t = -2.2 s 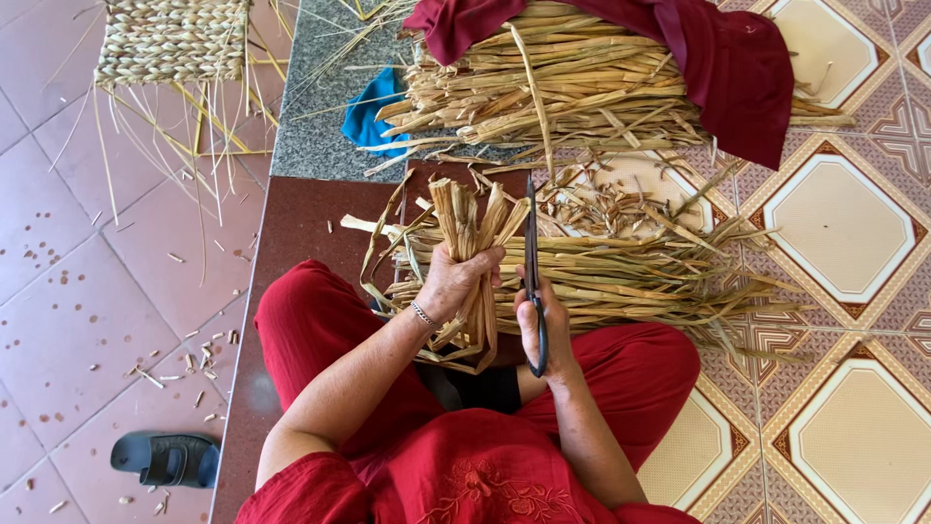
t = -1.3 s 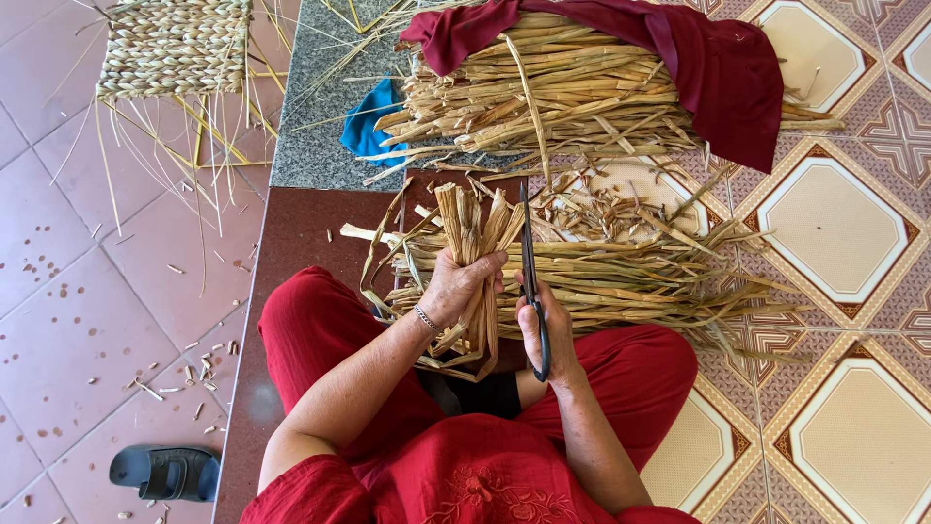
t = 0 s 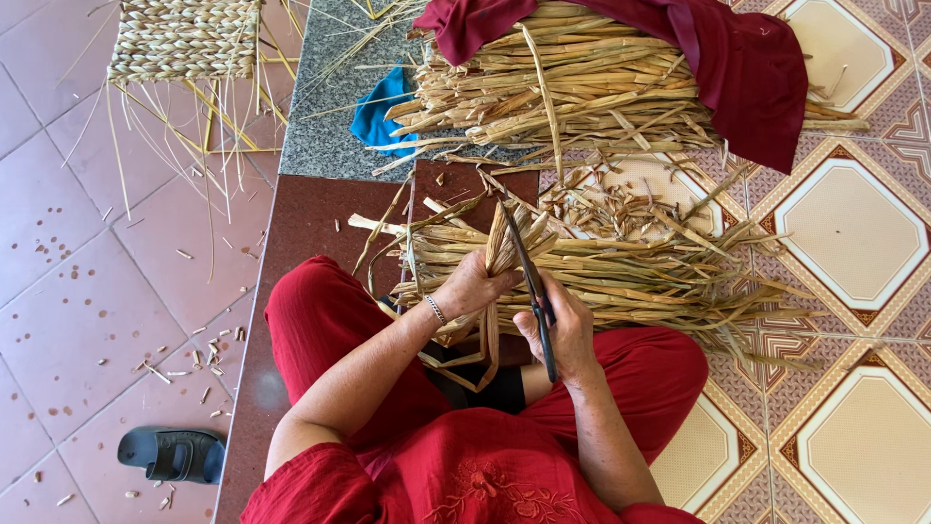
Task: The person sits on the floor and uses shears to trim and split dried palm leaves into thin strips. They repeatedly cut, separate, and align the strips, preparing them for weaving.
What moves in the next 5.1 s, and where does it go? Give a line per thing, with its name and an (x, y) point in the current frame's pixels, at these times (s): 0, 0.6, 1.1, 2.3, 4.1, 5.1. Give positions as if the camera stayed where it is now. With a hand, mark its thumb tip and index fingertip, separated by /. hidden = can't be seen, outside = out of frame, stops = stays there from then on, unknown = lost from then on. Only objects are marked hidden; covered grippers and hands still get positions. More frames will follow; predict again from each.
black-handled metal shears: (537, 295) (556, 299) (551, 291) (631, 250) (517, 292) (700, 383)
thick bundle of dried leaf strips: (487, 277) (483, 272) (483, 280) (498, 291) (605, 104) (563, 280)
left hand: (523, 278)/(522, 267) (505, 256)/(500, 229) (507, 257)/(509, 257) (509, 286)/(521, 283) outside (432, 270)/(442, 271)
right hand: (517, 318)/(535, 270) (537, 306)/(550, 289) (546, 308)/(538, 280) (565, 261)/(601, 234) (509, 310)/(501, 294) (678, 398)/(696, 399)

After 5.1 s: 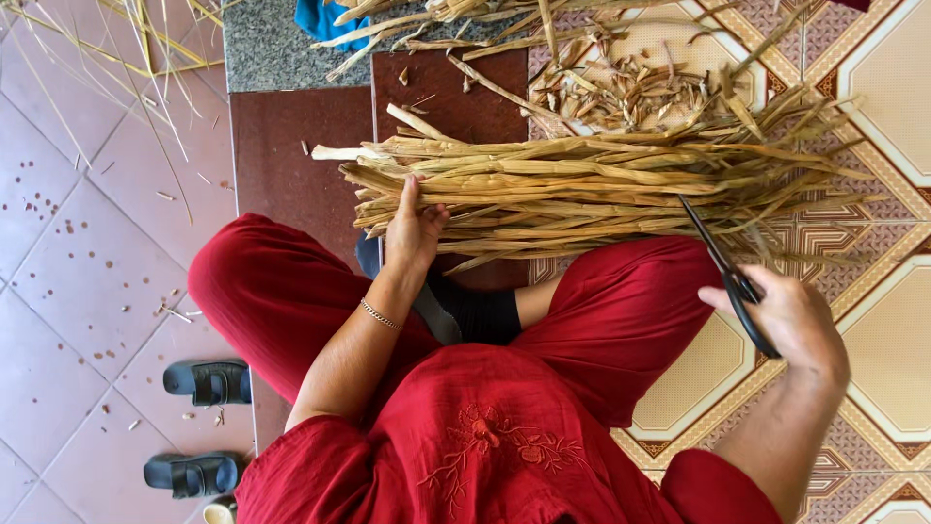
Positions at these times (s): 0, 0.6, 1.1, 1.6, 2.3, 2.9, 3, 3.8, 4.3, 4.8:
black-handled metal shears: (732, 277) (551, 173) (550, 169) (580, 147) (591, 164) (563, 174) (540, 174) (474, 133) (447, 171) (499, 165)
single long dried leaf strip: (548, 29) (548, 29) (548, 29) outside (364, 117) (175, 92) (107, 70) (327, 113) (289, 99) (303, 95)
left hand: (409, 181)/(422, 179) (426, 208)/(444, 214) (500, 47)/(508, 39) (526, 10)/outside (425, 169)/(427, 141) (275, 89)/(262, 82) (255, 78)/(245, 85) (358, 156)/(365, 145) (382, 102)/(385, 92) (373, 100)/(374, 90)
right hand: (703, 296)/(726, 293) (564, 180)/(544, 178) (563, 173)/(537, 164) (584, 152)/(561, 133) (570, 179)/(573, 149) (551, 202)/(542, 157) (538, 212)/(523, 153) (503, 146)/(456, 113) (460, 214)/(439, 141) (494, 206)/(495, 135)

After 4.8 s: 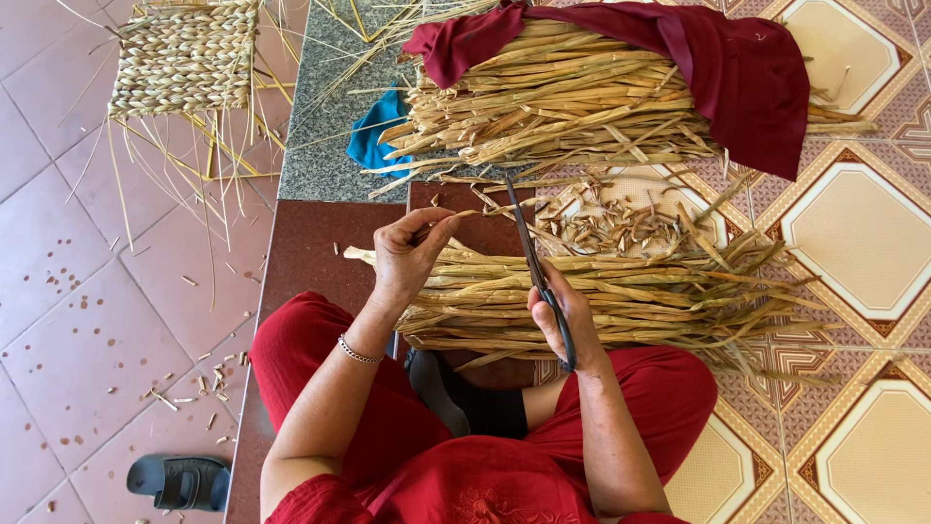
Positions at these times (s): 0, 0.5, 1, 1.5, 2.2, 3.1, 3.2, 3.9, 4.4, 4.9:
black-handled metal shears: (540, 279) (564, 272) (524, 278) (619, 239) (573, 291) (533, 308) (533, 309) (552, 310) (639, 343) (627, 312)
single long dried leaf strip: (468, 214) (451, 176) (587, 115) (545, 253) (458, 241) (519, 256) (521, 258) (520, 254) (552, 194) (551, 254)
left hand: (453, 222)/(454, 216) (438, 182)/(434, 162) (571, 156)/(592, 133) (502, 257)/(505, 249) (442, 219)/(453, 214) (513, 265)/(517, 267) (515, 263)/(515, 267) (510, 264)/(510, 272) (460, 200)/(472, 190) (430, 285)/(432, 289)
right hand: (538, 309)/(535, 258) (560, 285)/(542, 264) (494, 270)/(509, 238) (591, 234)/(603, 222) (562, 302)/(553, 292) (527, 333)/(520, 313) (528, 329)/(519, 317) (555, 327)/(530, 312) (642, 364)/(622, 327) (631, 324)/(606, 302)

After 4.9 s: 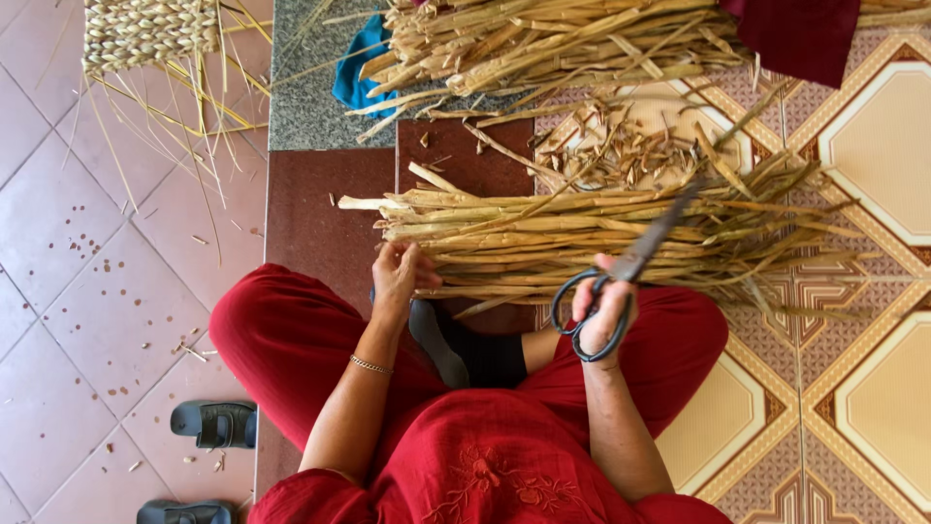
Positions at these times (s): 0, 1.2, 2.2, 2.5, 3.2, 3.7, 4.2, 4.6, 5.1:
black-handled metal shears: (626, 271) (575, 206) (605, 211) (560, 209) (493, 228) (521, 216) (534, 213) stops
small bundle of dried leaf strips: hidden (566, 59) (322, 193) (374, 209) (430, 197) (445, 183) (479, 189) (476, 185) (463, 199)
left hand: (413, 246)/(417, 250) (497, 81)/(509, 81) (237, 177)/(238, 148) (367, 175)/(372, 152) (439, 189)/(446, 191) (455, 196)/(465, 201) (478, 216)/(485, 208) (481, 210)/(483, 171) (480, 209)/(490, 181)
right hand: (628, 285)/(603, 258) (588, 194)/(552, 198) (597, 211)/(578, 201) (540, 231)/(534, 210) (482, 268)/(475, 215) (499, 253)/(500, 208) (515, 250)/(516, 204) (506, 244)/(515, 213) (496, 252)/(511, 210)

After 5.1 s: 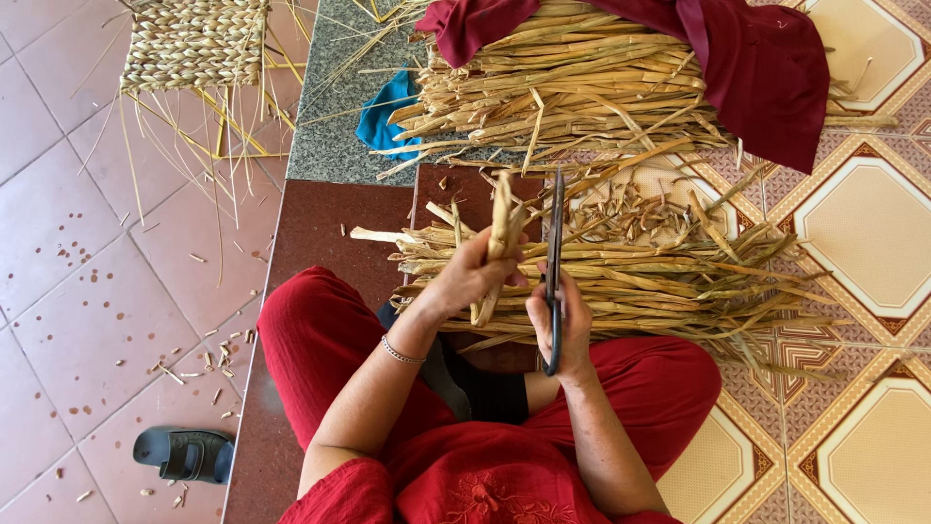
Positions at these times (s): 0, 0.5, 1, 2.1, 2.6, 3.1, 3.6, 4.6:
black-handled metal shears: (556, 274) (562, 258) (564, 253) (540, 340) (534, 334) stops
small bundle of dried leaf strips: (499, 250) (514, 252) (499, 248) (467, 155) (495, 203) (552, 216) (538, 276) (549, 271)
left hand: (515, 260)/(523, 237) (522, 272)/(526, 234) (516, 243)/(524, 226) (374, 57)/(381, 48) (398, 91)/(429, 73) (392, 196)/(411, 195) (435, 275)/(430, 265) (453, 271)/(459, 249)
right hand: (529, 297)/(542, 263) (547, 291)/(572, 235) (525, 285)/(550, 239) (552, 360)/(546, 323) (525, 307)/(579, 226) (626, 232)/(639, 201) (533, 295)/(538, 273) (523, 292)/(517, 272)

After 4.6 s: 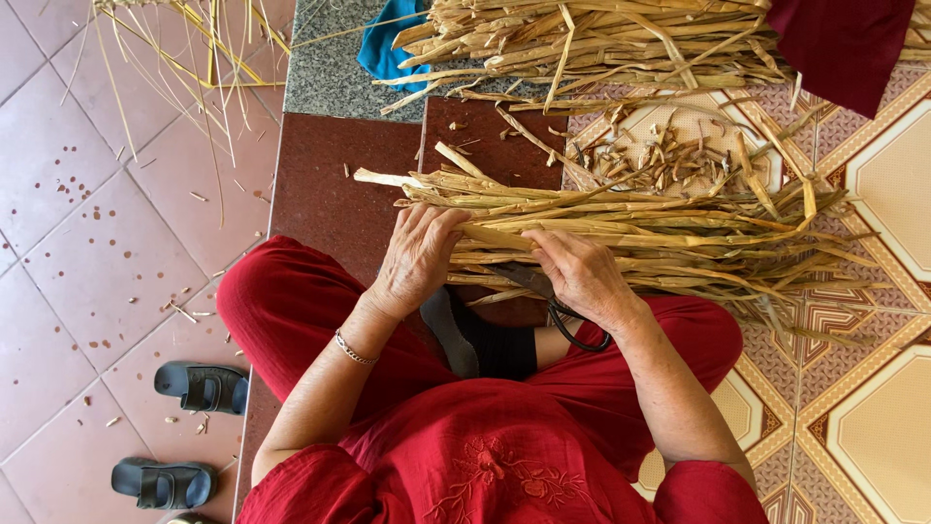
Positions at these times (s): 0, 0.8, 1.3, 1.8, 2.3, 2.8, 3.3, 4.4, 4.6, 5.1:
wide flat dried leaf strip: (498, 237) (520, 239) (519, 239) (536, 243) (540, 244) (520, 230) (549, 214) (540, 221) (538, 223) (540, 207)
left hand: (459, 232)/(465, 209) (482, 244)/(486, 252) (485, 239)/(485, 228) (522, 265)/(526, 216) (537, 261)/(538, 226) (517, 238)/(517, 231) (482, 231)/(483, 166) (507, 227)/(510, 220) (517, 233)/(520, 244) (527, 225)/(543, 192)
right hand: (536, 255)/(531, 233) (551, 230)/(550, 223) (550, 246)/(546, 242) (551, 226)/(551, 215) (548, 223)/(551, 215) (530, 218)/(529, 207) (582, 227)/(585, 218) (567, 222)/(562, 215) (564, 220)/(557, 214) (571, 203)/(560, 190)

